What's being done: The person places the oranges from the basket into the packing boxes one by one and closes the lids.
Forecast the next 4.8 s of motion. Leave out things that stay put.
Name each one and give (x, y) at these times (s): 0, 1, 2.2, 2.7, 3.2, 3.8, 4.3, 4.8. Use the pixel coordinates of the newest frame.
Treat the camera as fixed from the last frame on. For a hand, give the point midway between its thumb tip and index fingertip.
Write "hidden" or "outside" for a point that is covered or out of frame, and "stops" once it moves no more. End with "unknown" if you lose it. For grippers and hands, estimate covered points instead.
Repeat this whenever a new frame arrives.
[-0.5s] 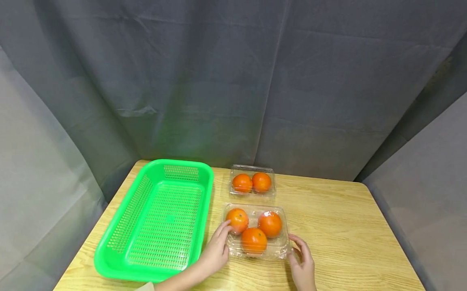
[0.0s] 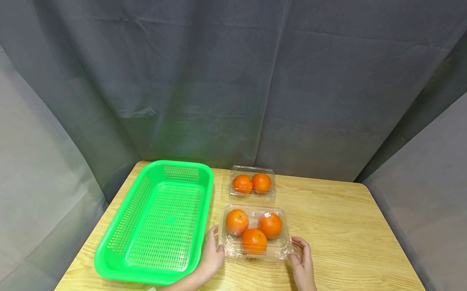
left hand: (227, 234) (231, 250) (232, 250) (232, 251) (232, 250) (230, 240) (240, 237) (248, 240)
right hand: (297, 242) (291, 253) (291, 254) (290, 255) (291, 254) (293, 251) (288, 238) (279, 242)

